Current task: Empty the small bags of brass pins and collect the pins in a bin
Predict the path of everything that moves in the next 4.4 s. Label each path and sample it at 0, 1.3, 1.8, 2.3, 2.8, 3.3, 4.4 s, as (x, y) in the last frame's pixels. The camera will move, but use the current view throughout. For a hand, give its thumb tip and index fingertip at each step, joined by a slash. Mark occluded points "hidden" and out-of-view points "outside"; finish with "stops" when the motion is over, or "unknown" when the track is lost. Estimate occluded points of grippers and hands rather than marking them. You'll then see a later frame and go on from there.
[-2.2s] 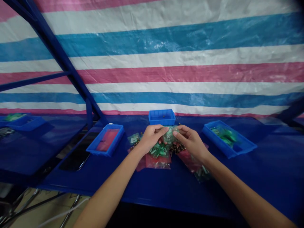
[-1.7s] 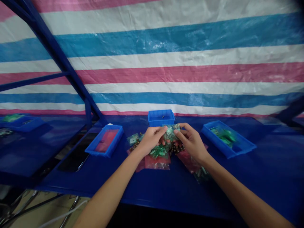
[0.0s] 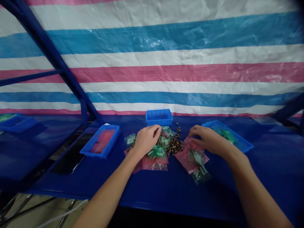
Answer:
small clear bag of pale green parts: (164, 138) (167, 135) (166, 138) (168, 134) (216, 128) hidden hidden
pink zip bag: (189, 160) (189, 160) (189, 160) (189, 160) (189, 160) (191, 157) (182, 141)
left hand: (161, 130)/(163, 130) (170, 134)/(167, 140) (171, 140)/(169, 142) (170, 136)/(167, 142) (162, 130)/(163, 129) (159, 129)/(159, 131) (176, 143)/(175, 132)
right hand: (191, 137)/(190, 140) (172, 135)/(171, 136) (170, 138)/(174, 141) (173, 134)/(171, 133) (221, 120)/(221, 121) (193, 148)/(197, 146) (180, 132)/(178, 132)

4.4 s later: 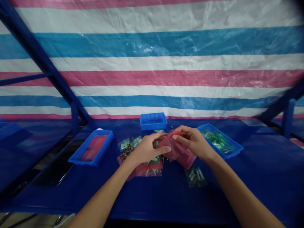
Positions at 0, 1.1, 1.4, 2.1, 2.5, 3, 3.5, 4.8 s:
pink zip bag: (174, 147) (164, 142) (160, 130) (159, 137) (161, 140) (131, 150) (92, 142) (93, 147)
left hand: (170, 147)/(169, 136) (161, 138)/(164, 134) (163, 137)/(163, 137) (162, 143)/(161, 135) (146, 136)/(152, 131) (128, 150)/(126, 152) (91, 139)/(89, 142) (117, 154)/(128, 146)
right hand: (173, 136)/(172, 136) (170, 140)/(168, 137) (165, 141)/(165, 135) (163, 144)/(162, 141) (168, 139)/(167, 140) (166, 149)/(161, 136) (162, 153)/(157, 146) (157, 174)/(159, 167)

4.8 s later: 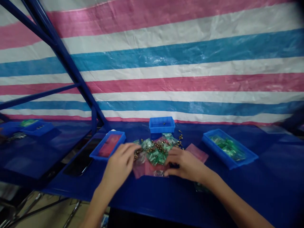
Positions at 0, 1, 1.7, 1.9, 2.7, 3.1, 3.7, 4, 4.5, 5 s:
pink zip bag: (157, 169) (156, 149) (165, 144) (167, 145) (167, 137) (178, 139) (171, 141) (171, 141) (95, 136) (107, 145)
left hand: (130, 152)/(139, 147) (154, 138)/(154, 137) (168, 139)/(168, 140) (170, 140)/(168, 139) (164, 132)/(164, 136) (173, 142)/(172, 135) (172, 141)/(174, 141) (171, 142)/(169, 142) (98, 134)/(96, 136) (104, 139)/(105, 136)
right hand: (165, 174)/(167, 168) (171, 149)/(168, 144) (175, 142)/(175, 151) (172, 145)/(170, 146) (171, 148)/(170, 148) (185, 136)/(185, 135) (175, 144)/(174, 139) (176, 143)/(176, 142) (180, 139)/(179, 140) (179, 141)/(179, 141)

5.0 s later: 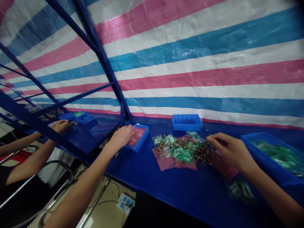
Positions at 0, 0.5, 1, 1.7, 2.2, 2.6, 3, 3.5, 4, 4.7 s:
clear bag of bright green parts: (182, 155) (182, 155) (182, 155) (214, 135) (189, 147) (225, 126) (269, 148) hidden hidden hidden
small clear bag of pale green parts: (169, 141) (169, 141) (169, 141) (169, 141) (169, 141) (169, 141) (169, 141) (169, 141) (171, 133) (193, 139)
left hand: (132, 131)/(132, 127) (140, 137)/(140, 138) (189, 160)/(183, 150) (216, 125)/(208, 134) (190, 140)/(182, 147) (176, 130)/(176, 132) (167, 126)/(164, 127) (170, 135)/(167, 135) (170, 127)/(168, 130) (195, 145)/(193, 147)
right hand: (208, 139)/(207, 139) (207, 140)/(207, 142) (197, 150)/(195, 152) (206, 140)/(205, 146) (196, 147)/(199, 154) (233, 130)/(233, 126) (271, 126)/(275, 123) (201, 147)/(199, 146) (201, 145)/(199, 145) (198, 142)/(195, 144)

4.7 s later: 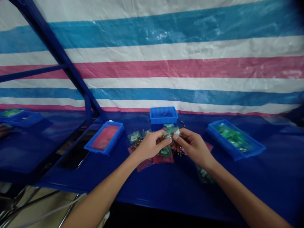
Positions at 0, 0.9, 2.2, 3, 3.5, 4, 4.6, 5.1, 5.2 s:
small clear bag of pale green parts: (134, 137) (134, 137) (136, 135) (167, 141) (171, 137) (173, 137) (242, 140) hidden hidden
left hand: (172, 140)/(170, 141) (173, 141)/(168, 143) (136, 138)/(137, 130) (168, 141)/(164, 140) (173, 144)/(170, 143) (169, 138)/(167, 141) (150, 124)/(151, 124) stops
right hand: (175, 137)/(173, 138) (175, 139)/(172, 141) (177, 141)/(174, 137) (171, 142)/(171, 143) (174, 139)/(173, 144) (177, 138)/(178, 141) (243, 132)/(246, 133) (192, 132)/(186, 129) (189, 132)/(183, 129)

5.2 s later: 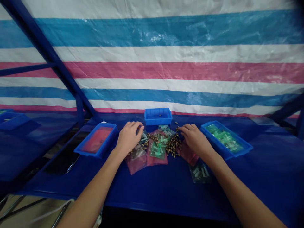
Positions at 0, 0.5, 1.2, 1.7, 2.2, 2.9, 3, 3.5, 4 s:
small blue plastic bin for pins: (158, 117) (158, 117) (154, 111) (154, 120) stops
right hand: (182, 133)/(177, 130) (178, 125)/(175, 123) (164, 117)/(163, 117) (165, 125)/(163, 124) (181, 130)/(181, 132) (174, 127)/(176, 129) (174, 129)/(176, 130) (173, 127)/(173, 126) (165, 124)/(163, 119)

